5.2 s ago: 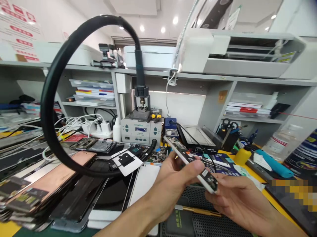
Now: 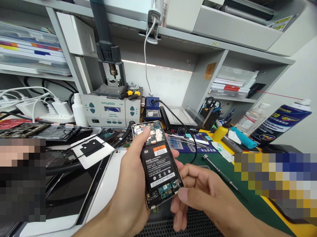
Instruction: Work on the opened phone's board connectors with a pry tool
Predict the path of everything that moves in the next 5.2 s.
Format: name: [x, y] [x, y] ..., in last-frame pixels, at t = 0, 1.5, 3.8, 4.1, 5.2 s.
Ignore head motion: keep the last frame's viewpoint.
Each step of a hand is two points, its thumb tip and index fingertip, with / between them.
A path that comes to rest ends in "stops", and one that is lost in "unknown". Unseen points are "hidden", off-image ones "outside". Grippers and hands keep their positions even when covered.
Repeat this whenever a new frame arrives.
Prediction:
left hand: [154, 132]/[170, 141] [152, 127]/[181, 148] [157, 128]/[181, 139] [156, 129]/[177, 139] [159, 129]/[175, 139]
right hand: [174, 189]/[175, 194] [176, 199]/[181, 201] [177, 204]/[175, 209] [180, 193]/[174, 199] [182, 190]/[177, 195]

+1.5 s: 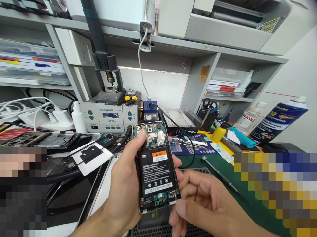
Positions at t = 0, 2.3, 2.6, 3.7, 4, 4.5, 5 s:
left hand: [147, 132]/[175, 152] [150, 133]/[176, 143] [150, 134]/[172, 143] [153, 134]/[171, 143] [143, 130]/[171, 145] [141, 129]/[171, 137] [145, 132]/[178, 144]
right hand: [170, 203]/[177, 204] [171, 208]/[172, 213] [175, 197]/[170, 203] [177, 194]/[173, 199] [177, 193]/[172, 196] [172, 200]/[169, 199] [175, 187]/[182, 200]

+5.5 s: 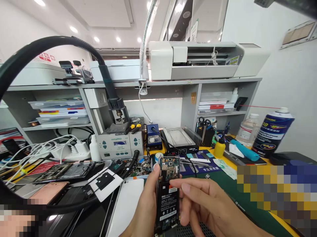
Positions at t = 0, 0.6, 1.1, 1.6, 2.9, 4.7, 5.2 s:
opened Xiaomi phone with exposed battery: [168, 196] [170, 197] [169, 198] [171, 198] [172, 205] [175, 206] [177, 208]
left hand: [162, 163]/[181, 170] [166, 164]/[181, 167] [165, 164]/[178, 168] [166, 165]/[181, 167] [162, 165]/[174, 164] [167, 170]/[185, 173] [171, 176]/[181, 174]

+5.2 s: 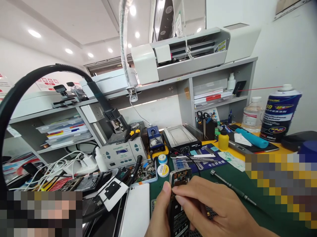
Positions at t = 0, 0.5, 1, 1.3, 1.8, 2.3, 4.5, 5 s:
opened Xiaomi phone with exposed battery: [179, 211] [179, 213] [180, 216] [181, 216] [179, 215] [180, 216] [170, 208] [169, 206]
left hand: [169, 178]/[182, 175] [174, 185]/[191, 216] [179, 183]/[193, 223] [185, 188]/[193, 222] [180, 184]/[192, 220] [187, 192]/[193, 220] [161, 170]/[177, 171] [159, 179]/[170, 172]
right hand: [185, 196]/[174, 196] [177, 191]/[182, 205] [176, 190]/[181, 205] [176, 190]/[182, 204] [180, 187]/[189, 204] [188, 201]/[186, 205] [205, 194]/[193, 196] [196, 197]/[184, 197]

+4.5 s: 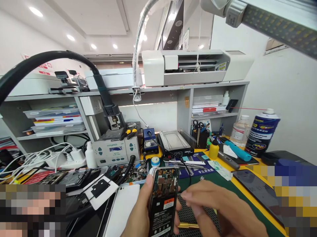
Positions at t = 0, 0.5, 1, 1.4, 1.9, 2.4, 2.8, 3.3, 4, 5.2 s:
left hand: [158, 170]/[172, 174] [155, 179]/[165, 174] [158, 177]/[167, 171] [160, 171]/[173, 172] [160, 174]/[175, 174] [155, 174]/[177, 179] [156, 173]/[173, 175] [158, 173]/[174, 179] [157, 173]/[172, 172] [161, 172]/[185, 192]
right hand: [199, 196]/[191, 196] [191, 198]/[180, 196] [175, 202]/[179, 201] [175, 199]/[177, 199] [178, 201]/[169, 197] [175, 199]/[170, 199] [172, 197]/[172, 202] [172, 196]/[176, 208] [174, 204]/[172, 199] [174, 199]/[178, 208]

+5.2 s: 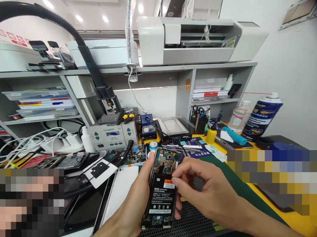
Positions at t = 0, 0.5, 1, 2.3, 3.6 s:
opened Xiaomi phone with exposed battery: [163, 188] [158, 184] [169, 174] [145, 169] [150, 179]
gold-handled pry tool: [184, 200] [184, 200] [184, 200] [189, 149] [192, 184]
left hand: [159, 154]/[183, 172] [151, 153]/[179, 179] [164, 164]/[185, 172] [153, 171]/[156, 164] [159, 183]/[163, 174]
right hand: [172, 178]/[176, 185] [170, 168]/[173, 170] [175, 160]/[178, 165] [187, 163]/[176, 170] [170, 183]/[173, 196]

